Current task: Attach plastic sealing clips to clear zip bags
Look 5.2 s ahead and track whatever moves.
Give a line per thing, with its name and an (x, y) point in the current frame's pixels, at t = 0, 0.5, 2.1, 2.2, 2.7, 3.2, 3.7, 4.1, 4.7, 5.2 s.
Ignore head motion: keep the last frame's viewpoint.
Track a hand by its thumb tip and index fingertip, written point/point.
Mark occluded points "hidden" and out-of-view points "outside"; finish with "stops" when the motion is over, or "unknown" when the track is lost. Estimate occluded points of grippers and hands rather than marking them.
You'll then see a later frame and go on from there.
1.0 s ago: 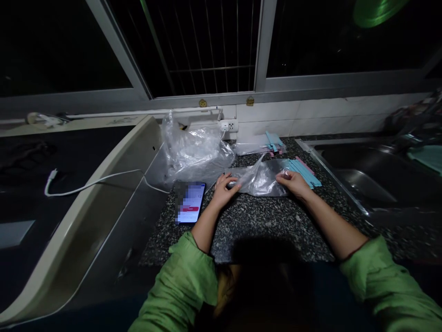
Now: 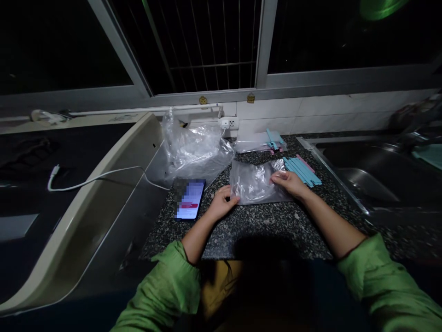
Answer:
clear plastic zip bag: (258, 182) (256, 182) (250, 181) (251, 183) (258, 189) (248, 187) (247, 185) (239, 187) (244, 189) (240, 183)
left hand: (239, 199)/(238, 200) (237, 196)/(238, 198) (221, 191)/(221, 194) (221, 190)/(221, 192) (232, 195)/(230, 201) (225, 195)/(226, 192) (236, 197)/(229, 188) (240, 199)/(234, 196) (219, 193)/(224, 177) (231, 189)/(231, 192)

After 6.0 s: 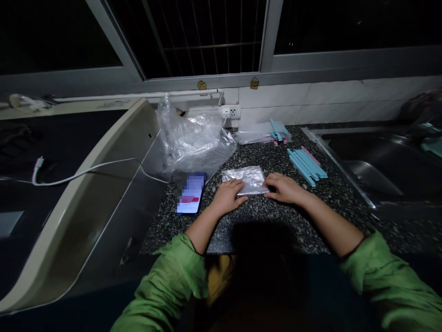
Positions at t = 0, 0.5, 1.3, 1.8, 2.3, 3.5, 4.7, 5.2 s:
clear plastic zip bag: (245, 181) (241, 173) (247, 208) (248, 200) (245, 192) (243, 193) (245, 203) (246, 204)
light blue sealing clip: hidden hidden hidden hidden hidden (293, 169) (249, 182) (250, 183)
left hand: (247, 198)/(246, 185) (236, 186)/(240, 180) (250, 181)/(246, 183) (239, 175)/(237, 181) (236, 171)/(234, 174) (239, 175)/(238, 181) (243, 186)/(243, 185) (239, 174)/(240, 185)
right hand: (265, 192)/(263, 188) (267, 172)/(270, 177) (258, 189)/(260, 192) (255, 191)/(256, 194) (256, 201)/(258, 203) (293, 171)/(299, 172) (257, 187)/(258, 184) (256, 188)/(257, 185)

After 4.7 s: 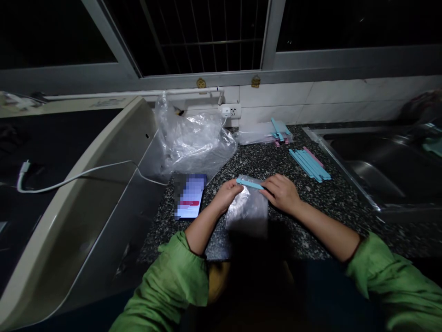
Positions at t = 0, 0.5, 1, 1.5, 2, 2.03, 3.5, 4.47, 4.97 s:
clear plastic zip bag: (248, 207) (248, 208) (250, 208) (248, 206) (248, 204) (248, 204) (241, 197) stops
light blue sealing clip: (251, 184) (252, 186) (253, 185) (252, 184) (254, 181) (255, 181) (274, 169) (276, 175) (276, 179)
left hand: (245, 189)/(245, 188) (242, 177)/(242, 188) (240, 173)/(241, 188) (240, 172)/(239, 187) (237, 170)/(238, 185) (236, 170)/(237, 184) (220, 167)/(227, 177) (224, 168)/(230, 180) (225, 169)/(231, 180)
right hand: (260, 190)/(261, 187) (259, 190)/(260, 188) (261, 190)/(258, 187) (260, 188)/(257, 186) (269, 181)/(267, 179) (270, 180)/(268, 178) (297, 167)/(294, 166) (273, 180)/(273, 170) (268, 181)/(269, 178)

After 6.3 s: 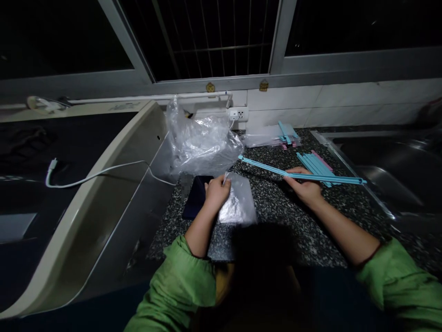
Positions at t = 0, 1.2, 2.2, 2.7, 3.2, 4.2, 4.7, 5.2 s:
clear plastic zip bag: hidden (249, 200) (250, 203) (247, 198) (250, 202) (257, 211) stops
light blue sealing clip: (294, 174) (284, 184) (279, 186) (274, 181) (272, 185) (255, 187) stops
right hand: (283, 175)/(285, 174) (271, 185)/(272, 184) (271, 187)/(272, 186) (282, 181)/(282, 178) (280, 184)/(279, 182) (266, 192)/(260, 186) (264, 192)/(259, 186) (268, 189)/(266, 181)

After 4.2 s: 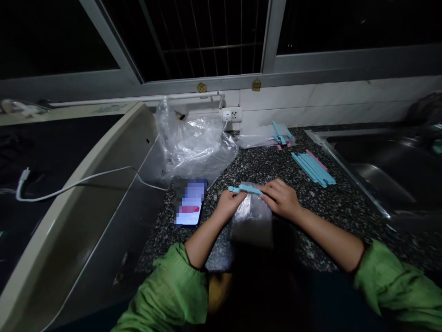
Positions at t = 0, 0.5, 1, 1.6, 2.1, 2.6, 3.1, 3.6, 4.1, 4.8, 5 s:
clear plastic zip bag: (252, 215) (252, 214) (251, 213) (252, 212) (257, 200) (247, 194) (247, 192) (248, 199) (249, 196) (250, 144) (252, 133)
light blue sealing clip: (250, 190) (250, 190) (252, 190) (254, 189) (261, 181) (242, 178) (242, 176) (244, 181) (246, 177) (262, 133) (265, 127)
left hand: (249, 193)/(247, 197) (250, 192)/(246, 195) (245, 186)/(241, 191) (245, 187)/(242, 193) (253, 196)/(243, 202) (241, 182)/(239, 181) (237, 181)/(237, 180) (243, 184)/(242, 185) (246, 182)/(243, 186) (243, 157)/(237, 144) (246, 153)/(242, 140)
right hand: (261, 195)/(255, 189) (259, 194)/(253, 188) (263, 192)/(262, 183) (263, 193)/(264, 193) (270, 185)/(272, 186) (261, 193)/(261, 191) (257, 199)/(264, 203) (268, 184)/(265, 179) (265, 179)/(262, 177) (272, 144)/(273, 143) (270, 140)/(272, 139)

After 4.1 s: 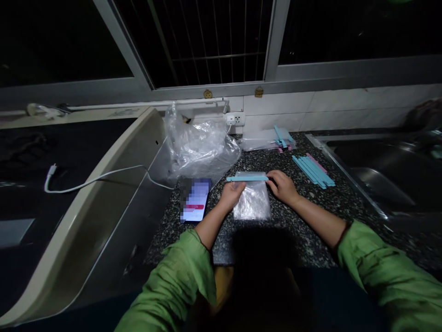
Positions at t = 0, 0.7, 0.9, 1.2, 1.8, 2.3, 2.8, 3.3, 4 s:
clear plastic zip bag: (251, 196) (253, 147) (254, 137) (258, 136) stops
light blue sealing clip: (248, 178) (264, 137) (267, 131) (271, 134) stops
clear plastic zip bag: hidden hidden hidden hidden hidden hidden (216, 164) (219, 163) (258, 165)
left hand: (248, 182)/(245, 186) (245, 159)/(240, 147) (249, 155)/(245, 143) (244, 153)/(239, 144) (223, 157)/(215, 155) (237, 166)/(231, 162) (241, 177)/(234, 171) (241, 176)/(229, 168) (235, 167)/(227, 156)
right hand: (266, 180)/(264, 178) (273, 147)/(274, 147) (272, 143)/(274, 143) (274, 141)/(275, 141) (263, 144)/(264, 140) (245, 155)/(243, 153) (225, 165)/(223, 161) (231, 158)/(232, 159) (284, 167)/(280, 170)

